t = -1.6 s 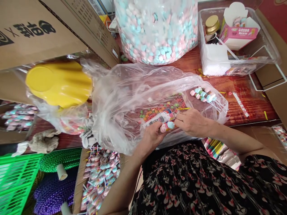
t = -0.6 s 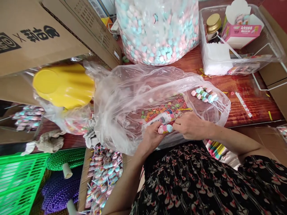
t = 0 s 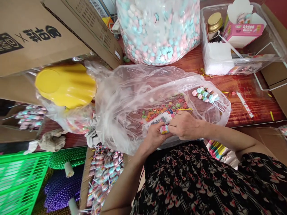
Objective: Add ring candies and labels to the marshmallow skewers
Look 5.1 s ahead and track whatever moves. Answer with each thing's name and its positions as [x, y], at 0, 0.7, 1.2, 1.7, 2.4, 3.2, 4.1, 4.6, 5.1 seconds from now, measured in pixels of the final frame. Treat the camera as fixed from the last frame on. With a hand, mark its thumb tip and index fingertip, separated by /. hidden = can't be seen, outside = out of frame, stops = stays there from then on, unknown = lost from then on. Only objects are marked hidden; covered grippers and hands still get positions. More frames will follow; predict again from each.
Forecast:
pastel marshmallow skewer: [165, 129] [165, 129] [166, 129] [165, 130] [161, 123] [160, 124] [156, 125] [161, 131] [161, 128]
clear printed candy wrapper: [163, 129] [162, 130] [163, 130] [163, 130] [158, 123] [157, 124] [156, 125] [161, 131] [161, 127]
left hand: [174, 132]/[167, 133] [174, 138]/[170, 136] [171, 135]/[165, 133] [172, 135]/[167, 126] [164, 128]/[166, 129] [163, 129]/[166, 134] [166, 132]/[166, 136] [165, 131]/[167, 131] unknown
right hand: [171, 129]/[171, 130] [175, 127]/[179, 129] [175, 121]/[176, 125] [171, 125]/[174, 128] [172, 125]/[173, 127] [172, 127]/[174, 130] [168, 129]/[170, 132] [172, 129]/[171, 133] [163, 124]/[163, 120]

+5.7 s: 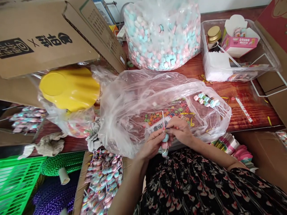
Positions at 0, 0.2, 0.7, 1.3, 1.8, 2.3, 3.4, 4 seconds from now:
pastel marshmallow skewer: [165, 143] [162, 142] [162, 148] [167, 137] [175, 135] [169, 135] [169, 135] [173, 141]
clear printed candy wrapper: [165, 145] [162, 143] [161, 149] [167, 137] [175, 135] [169, 135] [169, 135] [173, 141]
left hand: [167, 133]/[169, 138] [166, 132]/[165, 138] [171, 142]/[170, 148] [174, 130]/[173, 136] [179, 130]/[179, 135] [174, 129]/[177, 132] [174, 129]/[173, 134] [179, 135]/[177, 142]
right hand: [166, 127]/[166, 132] [169, 126]/[165, 127] [169, 137]/[171, 138] [206, 129]/[208, 131] [204, 129]/[200, 129] [178, 130]/[172, 129] [180, 130]/[175, 127] [177, 136]/[180, 137]

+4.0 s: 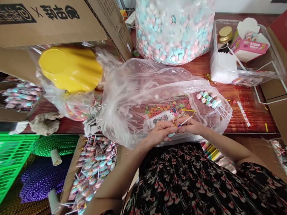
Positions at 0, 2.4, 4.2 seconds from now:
clear printed candy wrapper: hidden [158, 120] [165, 113]
left hand: [178, 129]/[176, 135] [136, 151]/[141, 145] [166, 116]/[165, 118]
right hand: [176, 130]/[179, 132] [220, 107]/[219, 106] [215, 86]/[214, 85]

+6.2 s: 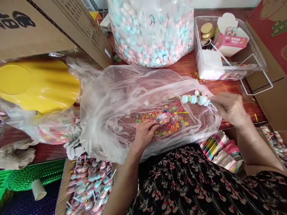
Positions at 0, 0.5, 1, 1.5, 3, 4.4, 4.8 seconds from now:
pastel marshmallow skewer: [195, 99] [177, 122] [169, 122] [169, 127] [163, 133] [161, 139] [156, 155]
clear printed candy wrapper: [161, 120] [161, 121] [158, 123] [161, 129] [162, 134] [162, 138] [156, 154]
left hand: [158, 124]/[160, 125] [159, 126]/[160, 126] [163, 129]/[164, 120] [169, 137]/[165, 127] [169, 134]/[168, 136] [164, 133]/[166, 134] [166, 142]/[165, 146]
right hand: [209, 107]/[202, 107] [192, 123]/[186, 123] [186, 121]/[179, 121] [184, 125]/[178, 126] [175, 126]/[176, 126] [166, 124]/[164, 128] [169, 138]/[166, 141]

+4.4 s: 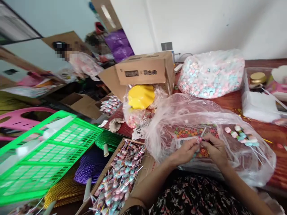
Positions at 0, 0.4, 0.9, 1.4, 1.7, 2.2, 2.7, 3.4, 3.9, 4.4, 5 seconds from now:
pastel marshmallow skewer: [196, 149] [187, 162] [185, 156] [192, 154] [189, 148] [192, 149] [199, 144] [195, 143] [196, 144] [207, 145] [198, 144]
clear printed candy wrapper: [196, 149] [187, 162] [185, 156] [192, 154] [189, 148] [192, 149] [199, 144] [195, 143] [196, 144] [207, 145] [198, 144]
gold twist tie: hidden hidden hidden hidden hidden hidden hidden hidden [232, 136] [219, 137] [206, 139]
left hand: [200, 145]/[200, 148] [199, 155]/[196, 159] [195, 151]/[191, 158] [199, 151]/[198, 155] [194, 140]/[193, 142] [197, 141]/[196, 143] [206, 138]/[204, 139] [201, 138]/[199, 138] [202, 138]/[201, 138] [214, 138]/[212, 139] [203, 139]/[202, 141]
right hand: [202, 139]/[200, 142] [201, 153]/[197, 155] [197, 152]/[194, 150] [207, 145]/[205, 146] [215, 138]/[214, 139] [215, 138]/[213, 138] [222, 137]/[221, 140] [216, 140]/[217, 140] [232, 137]/[231, 140] [218, 140]/[217, 141] [209, 143]/[208, 143]

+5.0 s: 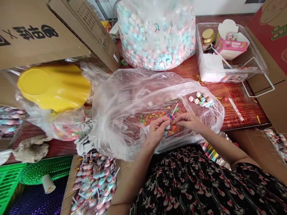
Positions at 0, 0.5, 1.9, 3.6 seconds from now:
gold twist tie: [173, 120] [166, 119] hidden hidden
right hand: [177, 123]/[176, 123] [169, 120]/[162, 117] [172, 133]/[172, 133] [194, 116]/[191, 118]

